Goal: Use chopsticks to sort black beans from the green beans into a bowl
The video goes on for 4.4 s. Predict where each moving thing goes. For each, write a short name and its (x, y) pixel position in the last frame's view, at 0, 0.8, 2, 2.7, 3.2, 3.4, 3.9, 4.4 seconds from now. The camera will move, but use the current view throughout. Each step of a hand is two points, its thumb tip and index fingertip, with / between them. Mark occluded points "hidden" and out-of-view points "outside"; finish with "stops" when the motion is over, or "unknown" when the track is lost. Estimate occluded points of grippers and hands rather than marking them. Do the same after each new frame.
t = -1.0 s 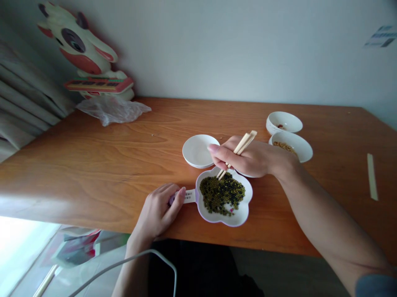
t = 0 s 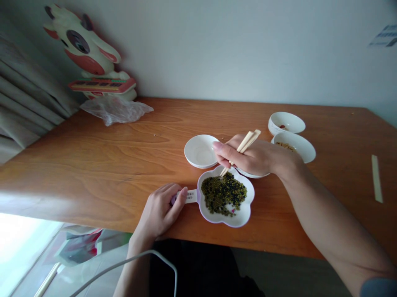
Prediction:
pair of wooden chopsticks: (239, 152) (237, 155) (235, 155) (317, 123) (268, 186) (263, 186) (257, 189) (258, 192)
right hand: (212, 149)/(232, 167) (209, 152)/(231, 171) (208, 153)/(231, 172) (299, 103)/(286, 144) (277, 167)/(255, 191) (264, 170)/(249, 191) (261, 173)/(245, 193) (261, 178)/(245, 196)

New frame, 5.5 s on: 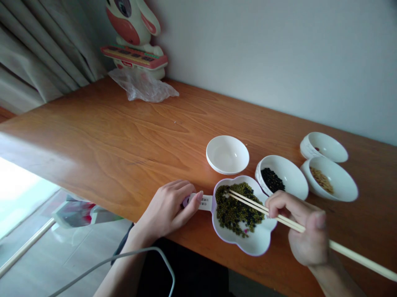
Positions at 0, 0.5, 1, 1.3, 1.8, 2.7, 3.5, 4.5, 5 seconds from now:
pair of wooden chopsticks: (303, 230) (307, 234) (298, 227) (299, 228) (305, 232) (306, 186) (277, 183) (273, 182) (283, 180)
right hand: (320, 214)/(275, 223) (323, 216)/(277, 224) (316, 211)/(274, 222) (312, 208)/(274, 222) (319, 211)/(280, 227) (282, 160)/(276, 189) (250, 165)/(284, 202) (252, 167)/(251, 198) (255, 167)/(258, 196)

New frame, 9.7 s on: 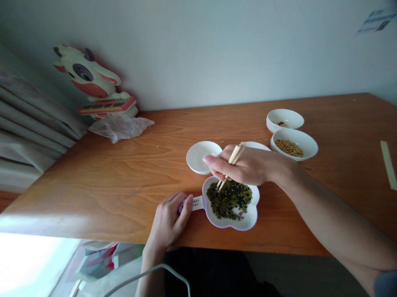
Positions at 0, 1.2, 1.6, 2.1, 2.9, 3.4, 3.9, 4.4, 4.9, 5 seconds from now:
pair of wooden chopsticks: (230, 166) (230, 164) (268, 135) (310, 112) (234, 163) (229, 165) (228, 166) (228, 165) (281, 128) (303, 114)
right hand: (205, 165)/(227, 182) (203, 163)/(225, 182) (236, 124)/(251, 159) (279, 98)/(280, 134) (208, 164)/(227, 180) (203, 164)/(222, 181) (203, 165)/(222, 182) (202, 165)/(222, 182) (246, 116)/(259, 150) (264, 105)/(271, 140)

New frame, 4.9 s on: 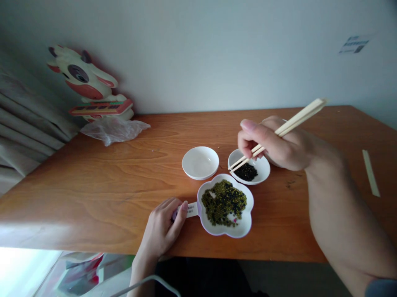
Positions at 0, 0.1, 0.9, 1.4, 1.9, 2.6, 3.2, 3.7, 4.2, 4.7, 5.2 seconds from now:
pair of wooden chopsticks: (273, 138) (292, 126) (242, 162) (226, 170) (226, 170) (224, 172) (223, 172) (224, 172) (223, 172) (227, 172) (228, 171)
right hand: (241, 125)/(253, 158) (257, 115)/(264, 147) (214, 156)/(234, 179) (201, 169)/(221, 186) (203, 168)/(222, 185) (200, 170)/(221, 188) (198, 171)/(219, 188) (200, 169)/(221, 189) (199, 171)/(220, 190) (202, 170)/(224, 186) (203, 169)/(223, 187)

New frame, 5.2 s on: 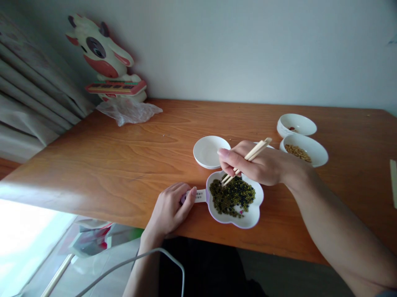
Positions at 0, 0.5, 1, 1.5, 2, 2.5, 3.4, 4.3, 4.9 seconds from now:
pair of wooden chopsticks: (245, 162) (242, 164) (243, 163) (242, 163) (301, 133) (339, 120) (243, 163) stops
right hand: (220, 157)/(237, 177) (216, 158)/(235, 178) (218, 158)/(234, 178) (216, 158)/(234, 178) (266, 117)/(272, 156) (312, 94)/(300, 138) (217, 155)/(235, 176) stops

